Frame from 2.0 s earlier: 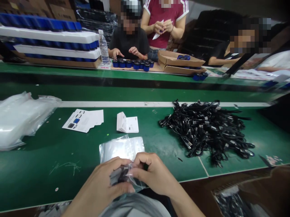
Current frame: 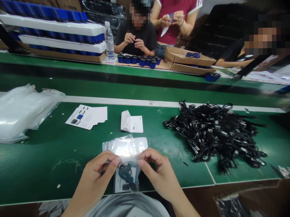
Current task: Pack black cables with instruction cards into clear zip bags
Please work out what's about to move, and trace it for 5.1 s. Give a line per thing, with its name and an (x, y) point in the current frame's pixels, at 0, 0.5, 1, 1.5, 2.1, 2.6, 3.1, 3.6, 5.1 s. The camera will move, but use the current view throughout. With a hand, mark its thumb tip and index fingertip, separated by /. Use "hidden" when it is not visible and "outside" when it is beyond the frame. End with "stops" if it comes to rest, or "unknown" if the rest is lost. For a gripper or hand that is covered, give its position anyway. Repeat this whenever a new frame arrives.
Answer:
clear zip bag with cable and card: (127, 176) (130, 167) (132, 171) (132, 171) (133, 179) (135, 185) hidden hidden hidden
clear zip bag: hidden hidden hidden hidden hidden hidden (121, 153) (118, 160) (120, 168)
left hand: (120, 159)/(120, 167) (123, 158)/(123, 165) (124, 169)/(126, 169) (129, 166)/(130, 164) (131, 168)/(130, 177) (131, 168)/(132, 174) unknown
right hand: (139, 160)/(139, 165) (137, 160)/(136, 165) (128, 176)/(129, 180) (136, 165)/(126, 171) (138, 168)/(138, 177) (138, 169)/(134, 181) (129, 169)/(124, 157) (130, 168)/(123, 169) (120, 172)/(119, 164)

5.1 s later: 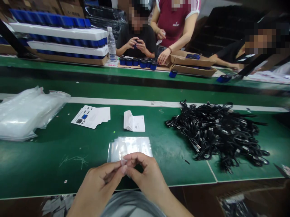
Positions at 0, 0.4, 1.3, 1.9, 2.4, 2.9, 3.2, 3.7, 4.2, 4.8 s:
clear zip bag: (124, 164) (124, 167) (110, 160) (122, 154) (117, 154) (118, 154) (113, 147) (99, 144) (104, 145) (110, 148)
folded instruction card: hidden hidden hidden hidden hidden (133, 121) (138, 123) (116, 171) (129, 169) (131, 166)
left hand: (127, 169)/(131, 164) (127, 168)/(130, 164) (124, 165)/(120, 178) unknown
right hand: (124, 168)/(123, 160) (126, 168)/(122, 160) (131, 166)/(124, 168) (137, 158)/(136, 160) (148, 133)/(148, 124) (125, 114)/(131, 118) (141, 120)/(144, 126) (121, 168)/(125, 155) (128, 168)/(123, 171) (131, 172)/(134, 182)

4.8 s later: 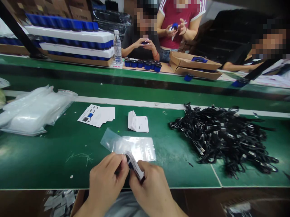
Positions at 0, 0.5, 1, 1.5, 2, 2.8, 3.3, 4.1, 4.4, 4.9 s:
clear zip bag: (115, 146) (122, 149) (120, 156) (124, 146) (123, 146) (121, 149) (121, 150) (127, 151) (129, 152) (132, 153)
folded instruction card: (135, 165) (128, 155) (120, 156) (123, 146) (122, 146) (120, 149) (120, 150) (126, 151) (128, 151) (131, 153)
coiled black cable: hidden hidden hidden (182, 123) (163, 125) (156, 143) (150, 156) (131, 155) (131, 154) (133, 153)
left hand: (124, 159)/(125, 164) (123, 165)/(127, 164) (131, 174)/(133, 175) (133, 157)/(132, 160) (132, 156)/(131, 164) (131, 156)/(131, 163) (131, 155)/(131, 160) (132, 170)/(137, 175) (132, 167)/(136, 171) (135, 170)/(135, 163)
right hand: (135, 170)/(137, 181) (136, 170)/(136, 176) (131, 164)/(128, 164) (184, 120)/(179, 121) (165, 131)/(161, 133) (163, 149)/(162, 145) (154, 160)/(153, 166) (140, 161)/(140, 166) (141, 159)/(138, 160) (139, 165)/(135, 172)

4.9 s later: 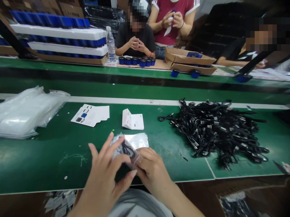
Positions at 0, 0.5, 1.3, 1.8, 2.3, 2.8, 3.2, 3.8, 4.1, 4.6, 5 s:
clear zip bag: (126, 151) (122, 160) (133, 171) (133, 171) (132, 168) (132, 167) (133, 172) (132, 163) (129, 166) (130, 165) (129, 171)
folded instruction card: (125, 151) (121, 161) (133, 174) (133, 175) (132, 172) (132, 170) (133, 175) (134, 166) hidden hidden hidden
coiled black cable: (127, 151) (119, 161) (130, 168) (131, 169) (130, 167) (130, 167) (131, 171) (128, 163) (128, 166) (129, 168) (129, 174)
left hand: (128, 167)/(129, 160) (130, 161)/(124, 169) (122, 157)/(124, 164) (128, 159)/(131, 163) (121, 157)/(125, 160) (120, 158)/(124, 161) (125, 160)/(126, 164) (124, 163)/(130, 165) (122, 163)/(127, 168) (124, 159)/(128, 162) (124, 162)/(127, 165)
right hand: (132, 162)/(129, 169) (137, 165)/(137, 153) (143, 157)/(143, 165) (137, 159)/(136, 163) (141, 158)/(138, 162) (138, 160)/(135, 162) (138, 161)/(138, 166) (126, 168)/(128, 159) (127, 170)/(120, 158) (132, 160)/(131, 162) (133, 164)/(130, 167)

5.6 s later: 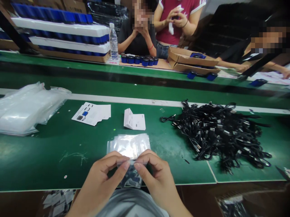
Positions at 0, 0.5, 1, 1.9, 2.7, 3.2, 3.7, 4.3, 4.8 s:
clear zip bag: (131, 174) (133, 176) (132, 178) (129, 178) (131, 183) hidden hidden hidden hidden
folded instruction card: (131, 177) (133, 180) (132, 182) (129, 182) (132, 186) hidden hidden hidden hidden
clear zip bag: hidden hidden hidden hidden hidden (123, 153) (123, 153) (127, 149) (130, 148)
left hand: (130, 163)/(133, 164) (128, 164)/(130, 166) (128, 165)/(131, 167) (125, 163)/(128, 165) (128, 168)/(130, 173) unknown
right hand: (137, 163)/(135, 169) (136, 164)/(134, 168) (138, 165)/(136, 168) (136, 165)/(134, 169) (135, 168)/(136, 175) (129, 161)/(124, 156) (129, 165)/(123, 161) (139, 159)/(133, 153) (140, 153)/(145, 146)

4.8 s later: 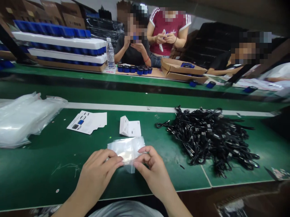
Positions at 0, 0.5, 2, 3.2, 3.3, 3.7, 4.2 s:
clear zip bag: (126, 156) (121, 164) (115, 165) (118, 160) (117, 159) (116, 157) (109, 147)
folded instruction card: hidden hidden hidden (128, 127) (128, 127) (132, 127) (118, 178)
left hand: (121, 162)/(121, 161) (124, 169)/(126, 169) (120, 171)/(119, 181) (121, 165)/(118, 176) (121, 166)/(118, 176) (119, 161)/(117, 173) (107, 153)/(107, 160)
right hand: (136, 161)/(141, 153) (124, 170)/(126, 175) (134, 166)/(132, 172) (123, 118)/(130, 114) (121, 118)/(129, 114) (133, 120)/(134, 127) (121, 171)/(120, 170)

